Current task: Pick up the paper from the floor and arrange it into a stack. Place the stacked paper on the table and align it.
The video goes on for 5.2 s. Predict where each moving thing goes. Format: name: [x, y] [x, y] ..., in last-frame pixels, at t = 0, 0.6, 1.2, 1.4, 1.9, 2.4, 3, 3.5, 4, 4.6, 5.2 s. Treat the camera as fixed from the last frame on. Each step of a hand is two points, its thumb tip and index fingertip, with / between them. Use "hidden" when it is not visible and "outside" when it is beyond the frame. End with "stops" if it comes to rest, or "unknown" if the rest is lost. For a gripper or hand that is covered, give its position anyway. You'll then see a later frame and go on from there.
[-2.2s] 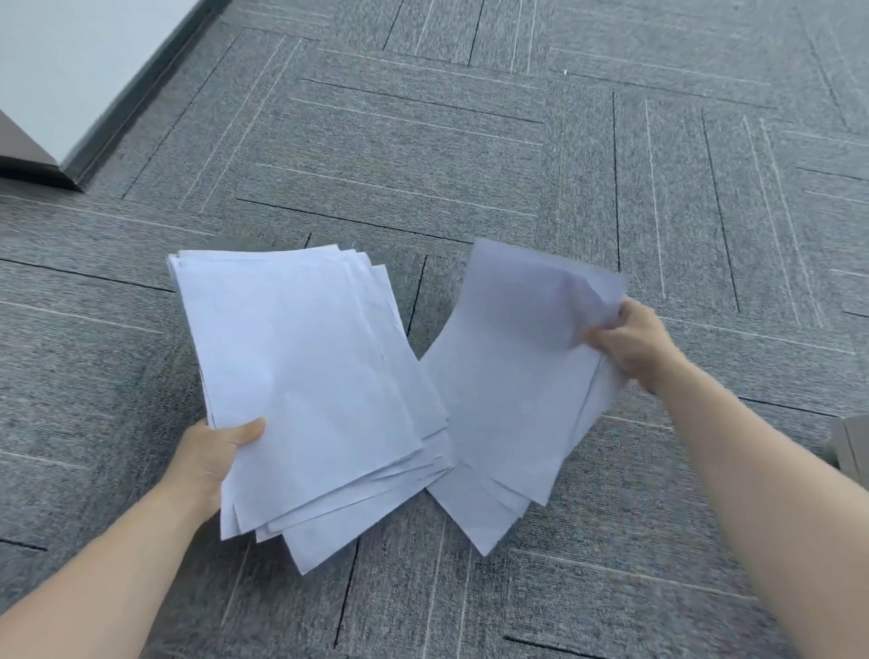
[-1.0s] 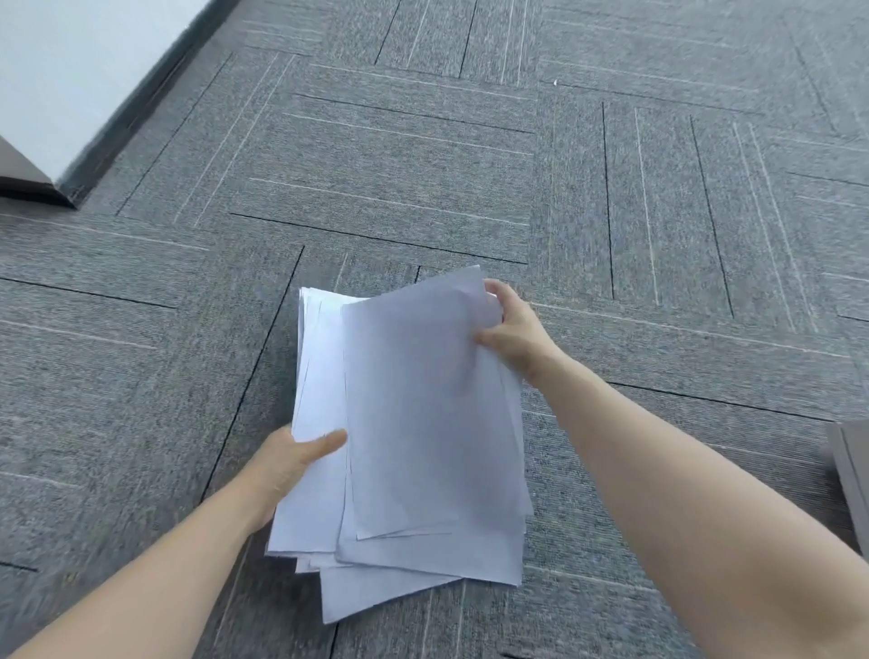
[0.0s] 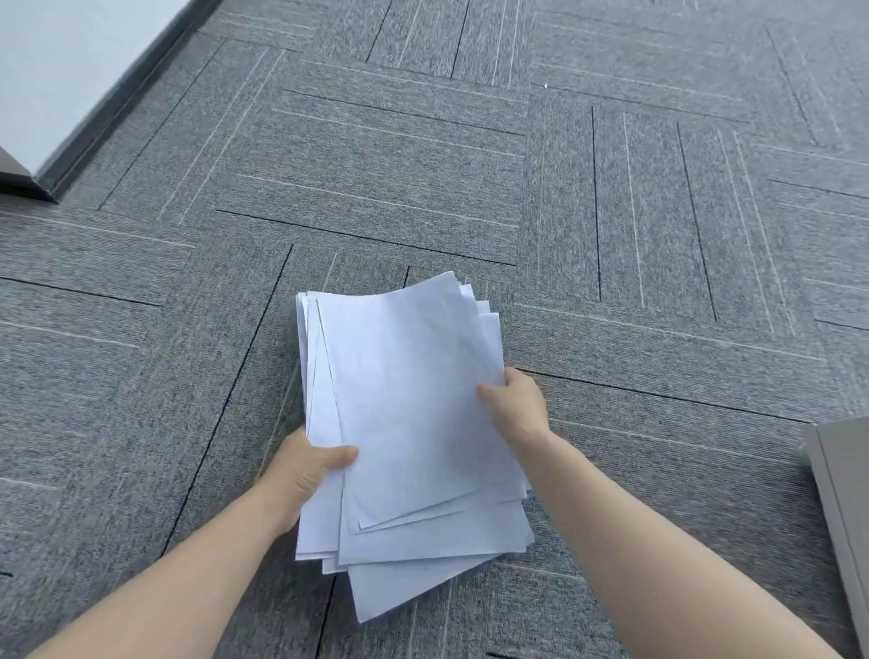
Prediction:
stack of white paper: [410, 435] [434, 379] [692, 75] hidden hidden hidden hidden hidden hidden hidden hidden
left hand: [361, 455]/[357, 431] [376, 393]/[376, 378] [595, 26]/[463, 164] unknown
right hand: [482, 391]/[480, 389] [515, 360]/[509, 344] outside unknown

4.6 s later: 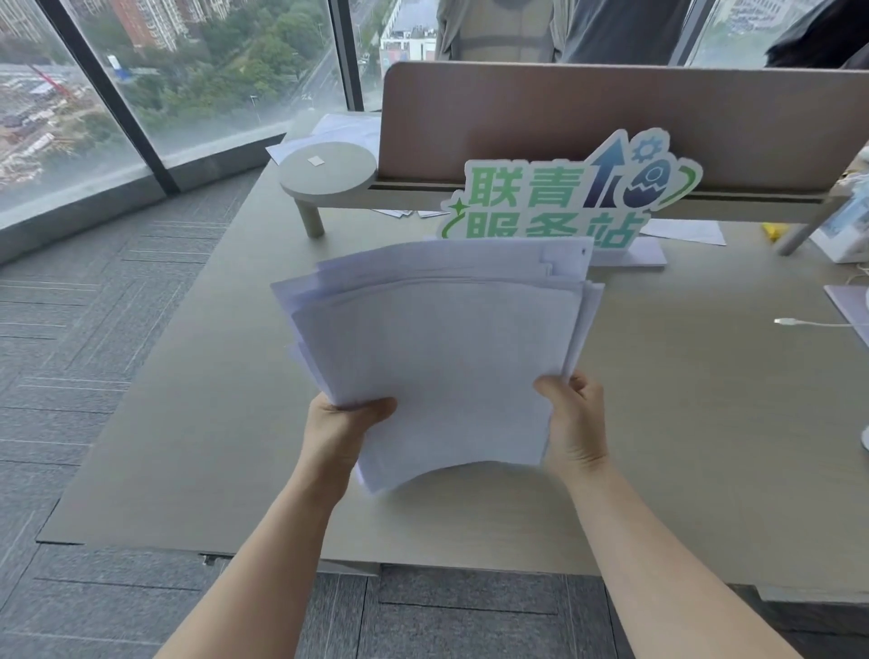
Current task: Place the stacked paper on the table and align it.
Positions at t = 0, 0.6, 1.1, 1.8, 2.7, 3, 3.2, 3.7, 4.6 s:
stack of white paper: [441, 360] [452, 344] [452, 368] [451, 339] [448, 393] [443, 391] [439, 392] [438, 404] [439, 379]
left hand: [399, 411]/[389, 386] [403, 400]/[392, 376] [390, 387]/[375, 350] [382, 351]/[376, 348] [356, 355]/[363, 320] [338, 380]/[313, 323] [341, 386]/[336, 361] [346, 394]/[332, 374] [349, 334]/[333, 345]
right hand: [529, 384]/[520, 378] [529, 385]/[527, 372] [532, 375]/[529, 353] [518, 367]/[528, 332] [525, 403]/[523, 395] [528, 403]/[528, 389] [527, 401]/[524, 393] [544, 382]/[551, 380] [566, 341]/[557, 355]

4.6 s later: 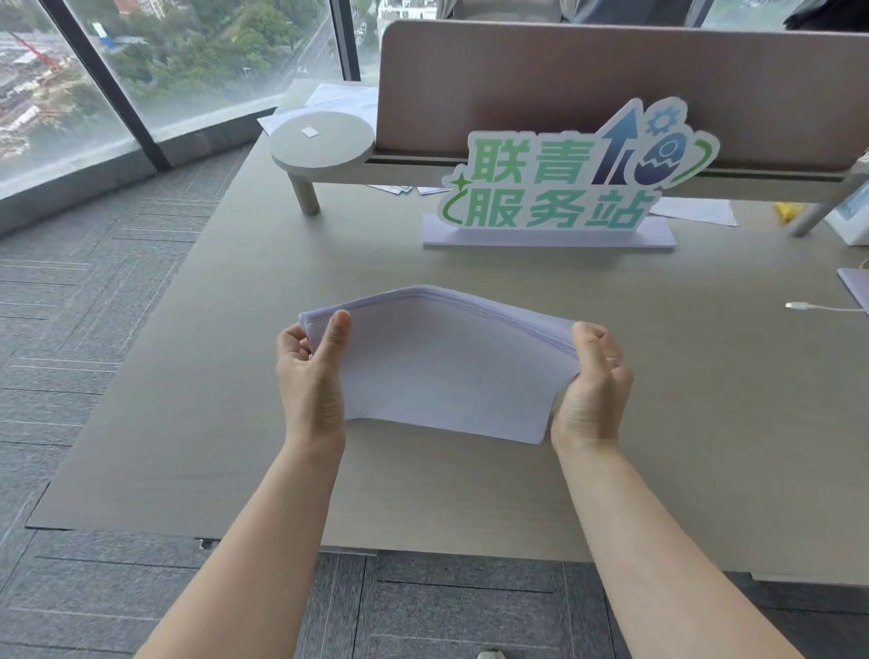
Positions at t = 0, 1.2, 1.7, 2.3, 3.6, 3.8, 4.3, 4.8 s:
stack of white paper: [441, 364] [434, 342] [433, 336] [427, 334] [383, 335] [380, 328] [353, 299] [283, 307]
left hand: [346, 316]/[329, 328] [317, 288]/[316, 310] [325, 285]/[323, 293] [347, 334]/[336, 311] [329, 390]/[323, 378] [337, 408]/[329, 395] [292, 383]/[277, 366] [195, 343]/[200, 334]
right hand: [577, 324]/[566, 339] [578, 295]/[557, 296] [519, 322]/[547, 289] [513, 337]/[514, 322] [510, 317]/[511, 318] [467, 333]/[471, 327] [414, 304]/[404, 292] [338, 287]/[325, 279]

